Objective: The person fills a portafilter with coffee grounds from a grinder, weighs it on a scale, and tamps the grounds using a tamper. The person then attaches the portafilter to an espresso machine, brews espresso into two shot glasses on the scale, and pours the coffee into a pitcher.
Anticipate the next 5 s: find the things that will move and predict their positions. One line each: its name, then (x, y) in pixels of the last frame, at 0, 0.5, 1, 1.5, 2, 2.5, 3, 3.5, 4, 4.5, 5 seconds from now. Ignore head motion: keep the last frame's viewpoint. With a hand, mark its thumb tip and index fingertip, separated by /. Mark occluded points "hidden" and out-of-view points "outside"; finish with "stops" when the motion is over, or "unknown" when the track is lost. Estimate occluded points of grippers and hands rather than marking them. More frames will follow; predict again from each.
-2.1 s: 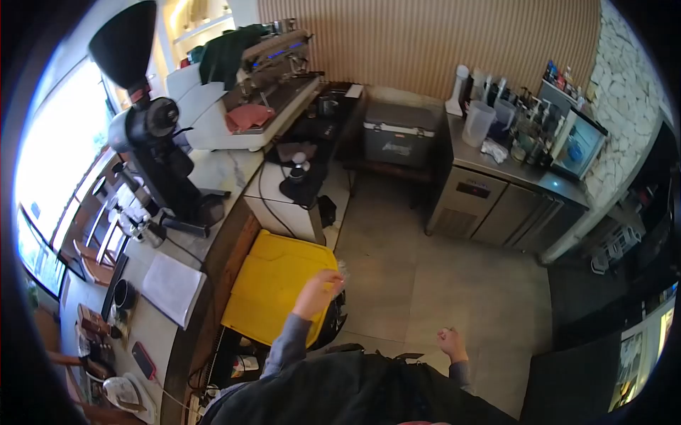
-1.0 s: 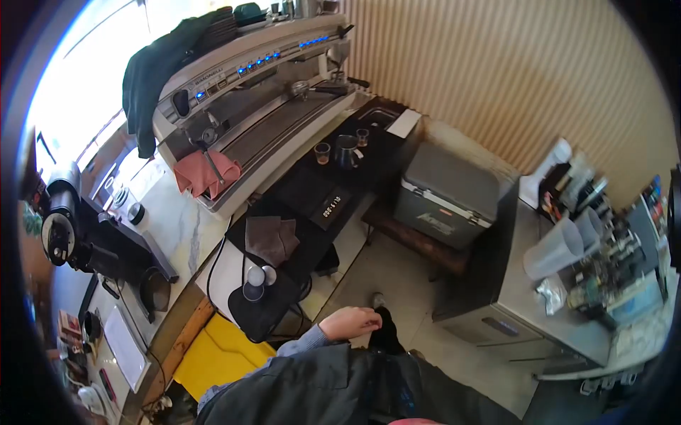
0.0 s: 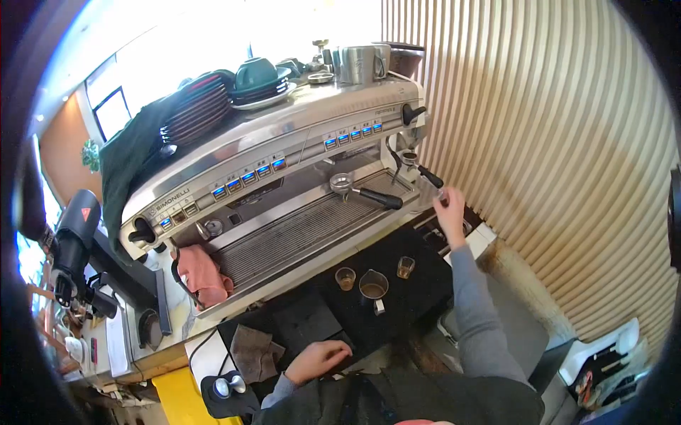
left hand: (348, 357)/(350, 355) (259, 368)/(256, 366) (254, 374)/(250, 374) (256, 372)/(253, 372) stops
right hand: (435, 199)/(442, 191) (413, 130)/(423, 112) (412, 114)/(418, 112) (411, 111)/(415, 111) (409, 116)/(415, 116) (409, 118)/(415, 113) (408, 120)/(417, 114) (410, 122)/(415, 115) (407, 123)/(414, 116) (413, 121)/(413, 114) (413, 120)/(415, 116)

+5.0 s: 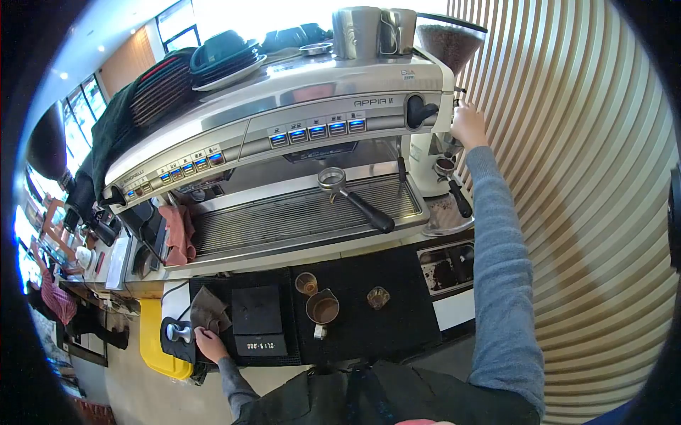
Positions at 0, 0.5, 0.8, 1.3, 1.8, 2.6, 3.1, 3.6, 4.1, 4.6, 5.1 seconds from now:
black-handled portafilter with coffee grounds: (451, 182) (451, 182) (451, 182) (451, 182) (451, 182) (451, 182) (451, 182) (451, 180) (457, 190) (320, 299) (230, 306)
right hand: (454, 120)/(458, 116) (441, 124)/(457, 115) (442, 125)/(458, 115) (444, 126)/(456, 114) (445, 125)/(456, 115) (439, 131)/(457, 115) (447, 131)/(466, 112) (448, 194)/(459, 186) (462, 214)/(473, 201) (352, 327)/(360, 313) (250, 319)/(253, 309)

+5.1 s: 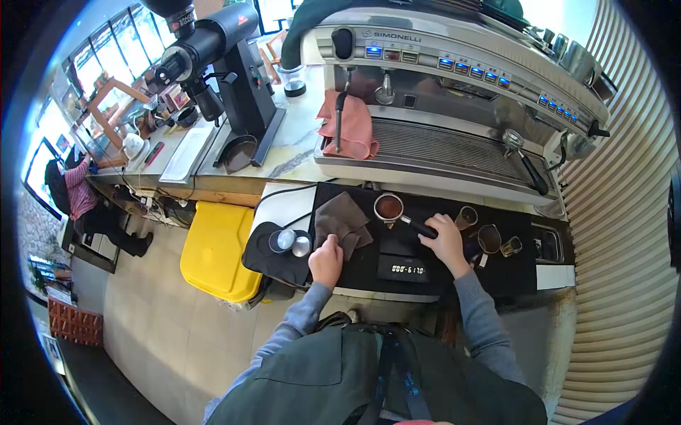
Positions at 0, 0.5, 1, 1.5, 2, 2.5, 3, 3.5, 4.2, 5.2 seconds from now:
black-handled portafilter with coffee grounds: (405, 219) (402, 216) (402, 216) (403, 217) (558, 209) (575, 185) (565, 175) (570, 178) stops
right hand: (422, 237)/(429, 227) (419, 229)/(432, 212) (435, 222)/(442, 208) (418, 238)/(424, 228) (555, 234)/(559, 227) (571, 199)/(575, 200) (559, 183)/(568, 184) (582, 143)/(594, 139) stops

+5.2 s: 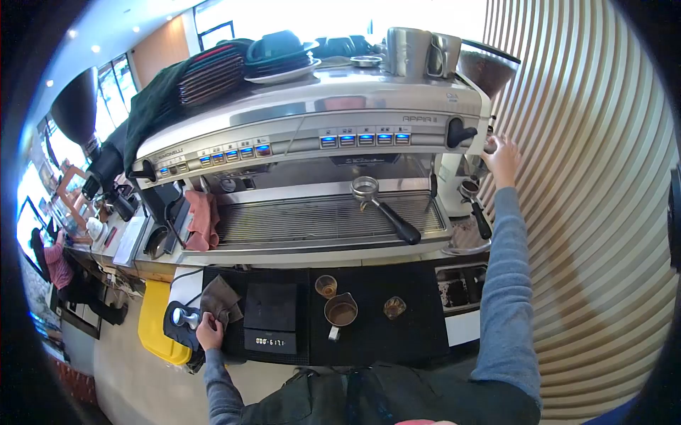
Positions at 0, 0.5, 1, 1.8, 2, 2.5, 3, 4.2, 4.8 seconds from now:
black-handled portafilter with coffee grounds: (475, 203) (475, 203) (475, 203) (473, 200) (474, 203) (461, 230) (278, 292) (248, 293) (248, 293)
right hand: (479, 150)/(492, 141) (478, 152)/(491, 139) (477, 152)/(493, 139) (472, 214)/(483, 209) (473, 223)/(482, 215) (472, 263)/(482, 255) (304, 316)/(311, 306) (266, 297)/(273, 284) (261, 291)/(265, 284)

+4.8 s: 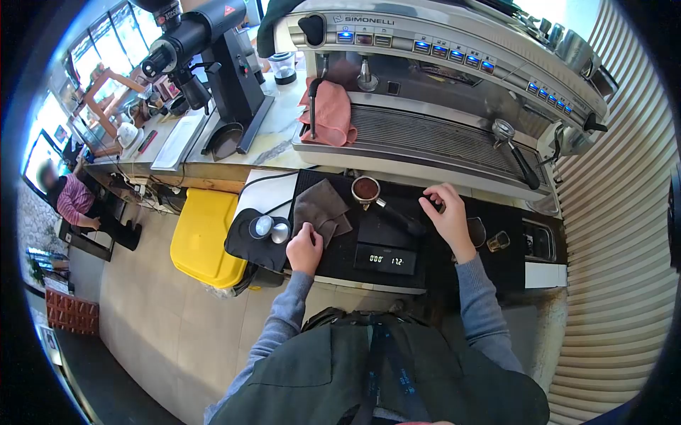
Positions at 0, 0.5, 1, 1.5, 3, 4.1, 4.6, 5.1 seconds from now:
right hand: (423, 200)/(429, 194) (414, 206)/(417, 201) (411, 208)/(413, 206) (410, 209)/(412, 206) (374, 211)/(376, 209) (366, 217)/(368, 213) (397, 212)/(399, 209) (398, 217)/(404, 199)

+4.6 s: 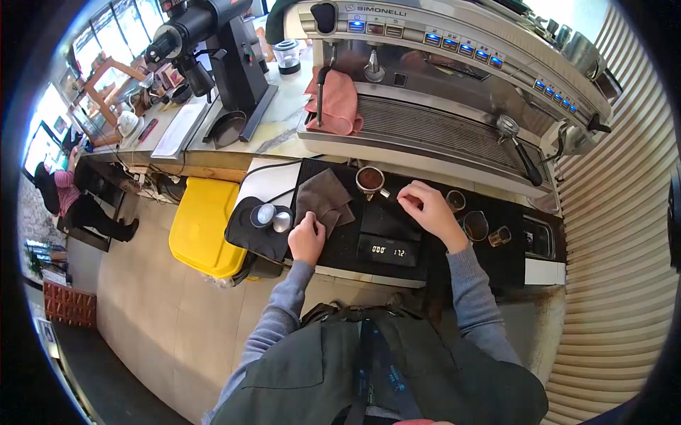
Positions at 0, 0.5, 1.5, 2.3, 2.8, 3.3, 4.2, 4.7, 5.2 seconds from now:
black-handled portafilter with coffee grounds: (386, 194) (386, 194) (579, 199) (559, 172) (563, 173) stops
right hand: (402, 202)/(404, 199) (402, 208)/(408, 190) (574, 221)/(577, 218) (555, 181)/(560, 183) (583, 140)/(600, 135) (579, 137)/(590, 133) (577, 138)/(590, 131) (573, 166)/(580, 171) (559, 194)/(566, 189)

